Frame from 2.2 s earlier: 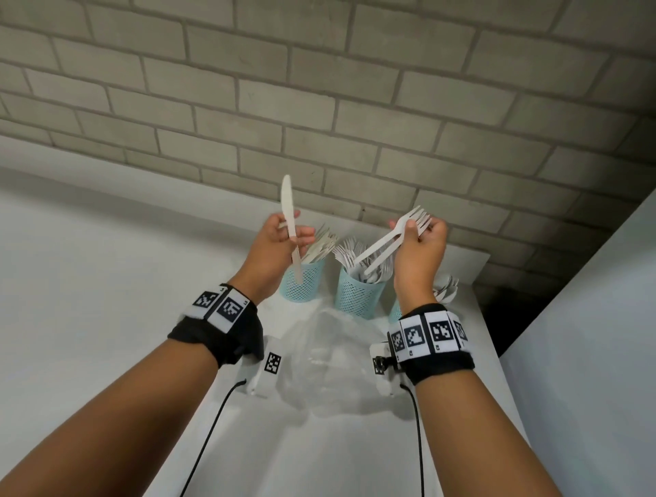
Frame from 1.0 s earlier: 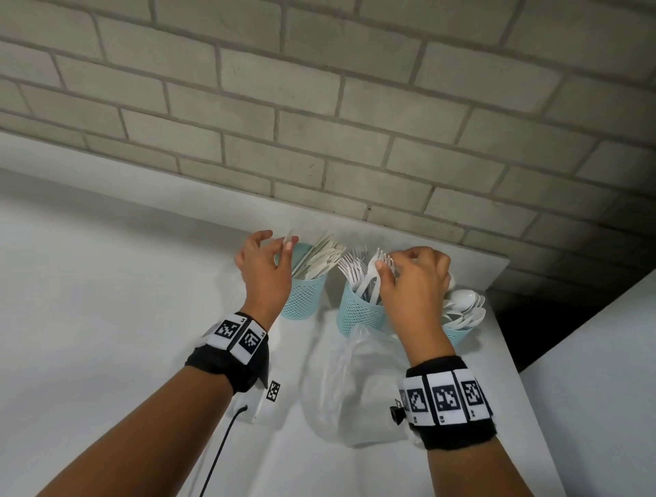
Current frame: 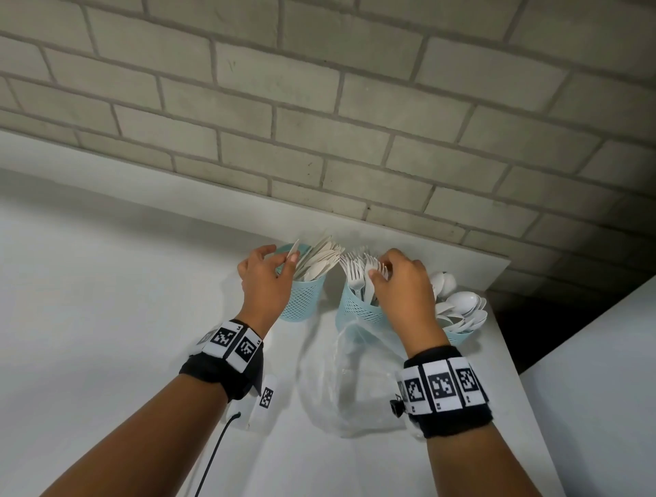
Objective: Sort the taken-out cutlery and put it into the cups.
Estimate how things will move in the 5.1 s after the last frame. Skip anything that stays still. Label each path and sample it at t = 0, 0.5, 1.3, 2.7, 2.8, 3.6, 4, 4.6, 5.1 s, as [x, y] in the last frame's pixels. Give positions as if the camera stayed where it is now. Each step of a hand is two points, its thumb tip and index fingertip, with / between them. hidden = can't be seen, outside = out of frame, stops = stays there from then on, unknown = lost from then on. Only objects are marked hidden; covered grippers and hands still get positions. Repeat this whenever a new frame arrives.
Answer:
bundle of white plastic knives: [318, 260] [318, 260] [300, 247] [280, 246] [282, 245] [285, 244] [296, 252] [291, 255] [296, 254]
left hand: [293, 253]/[290, 255] [319, 278]/[285, 232] [315, 301]/[295, 256] [314, 304]/[293, 257] [314, 305]/[293, 260] [313, 304]/[289, 260] [312, 305]/[289, 258] [314, 306]/[287, 258] [299, 320]/[277, 344]
right hand: [376, 269]/[382, 262] [354, 265]/[351, 239] [270, 258]/[324, 235] [260, 252]/[279, 236] [268, 248]/[277, 245] [270, 244]/[278, 247] [287, 237]/[326, 204] [288, 229]/[315, 202] [358, 265]/[358, 265]

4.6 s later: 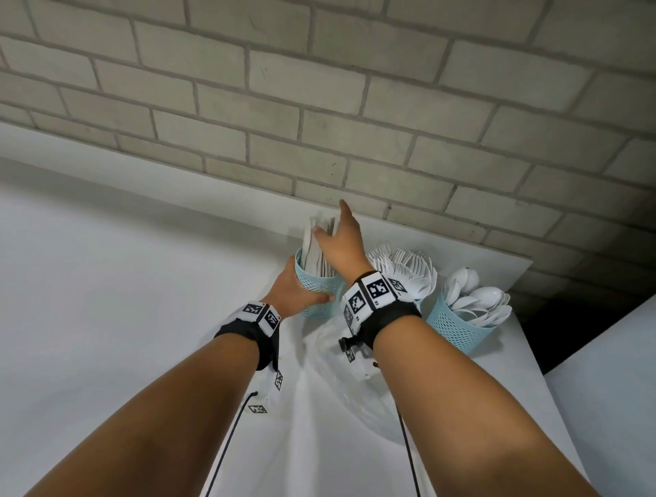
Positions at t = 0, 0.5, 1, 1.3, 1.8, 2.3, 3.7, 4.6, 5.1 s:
bundle of white plastic forks: [404, 272] [404, 272] [404, 272] [404, 272] [391, 273] [375, 263] [382, 266] [388, 262] [388, 261]
clear plastic bag: [352, 384] [352, 384] [382, 392] [366, 428] [389, 420] stops
left hand: [338, 300]/[311, 255] [324, 312]/[303, 334] [342, 342]/[357, 302] [350, 366]/[359, 331] [387, 332]/[370, 286] [399, 323]/[376, 276] [400, 324]/[377, 272] stops
right hand: [314, 224]/[340, 199] [384, 257]/[383, 258] [410, 296]/[418, 313] [381, 283]/[435, 281] [367, 299]/[427, 261] [350, 278]/[402, 222] [358, 273]/[367, 242] [361, 269]/[427, 229] [384, 260]/[411, 233]

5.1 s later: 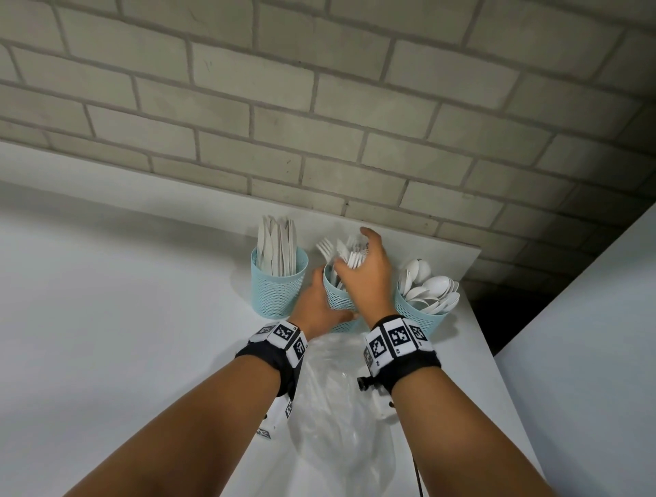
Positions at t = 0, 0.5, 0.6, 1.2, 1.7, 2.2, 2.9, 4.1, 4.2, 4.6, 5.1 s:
bundle of white plastic spoons: [428, 288] [428, 288] [428, 288] [428, 288] [425, 286] [419, 274] [417, 281] [426, 284] [417, 280] [414, 280] [430, 287]
clear plastic bag: [341, 412] [341, 412] [341, 412] [341, 412] [341, 412] [341, 412] [341, 412] [341, 412] [341, 412] [341, 412] [385, 424]
left hand: [356, 315]/[332, 267] [354, 307]/[331, 278] [351, 305]/[327, 293] [432, 352]/[409, 314] [432, 324]/[406, 282] [431, 331]/[404, 283] [427, 334]/[402, 286] [428, 329]/[405, 278] [427, 328]/[404, 277] [426, 330]/[398, 289] [375, 328]/[341, 319]
right hand: [340, 255]/[365, 227] [389, 213]/[419, 192] [409, 218]/[434, 201] [400, 307]/[467, 285] [396, 300]/[445, 265] [398, 281]/[417, 259] [387, 292]/[449, 250] [427, 259]/[434, 249] [419, 256]/[426, 238] [421, 257]/[430, 237] [479, 320]/[480, 326]

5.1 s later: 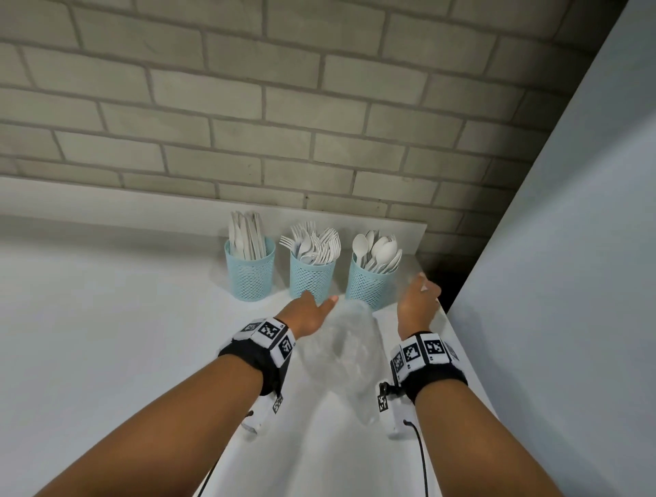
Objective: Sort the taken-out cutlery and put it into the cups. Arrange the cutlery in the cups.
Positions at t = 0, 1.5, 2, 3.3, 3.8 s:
clear plastic bag: [343, 354] [305, 302] hidden hidden hidden
left hand: [336, 292]/[310, 293] [297, 274]/[292, 280] [297, 266]/[311, 293] [327, 284]/[316, 285] [354, 326]/[358, 341]
right hand: [419, 275]/[424, 282] [328, 272]/[293, 292] [309, 267]/[288, 306] [336, 274]/[307, 291] [402, 290]/[400, 317]

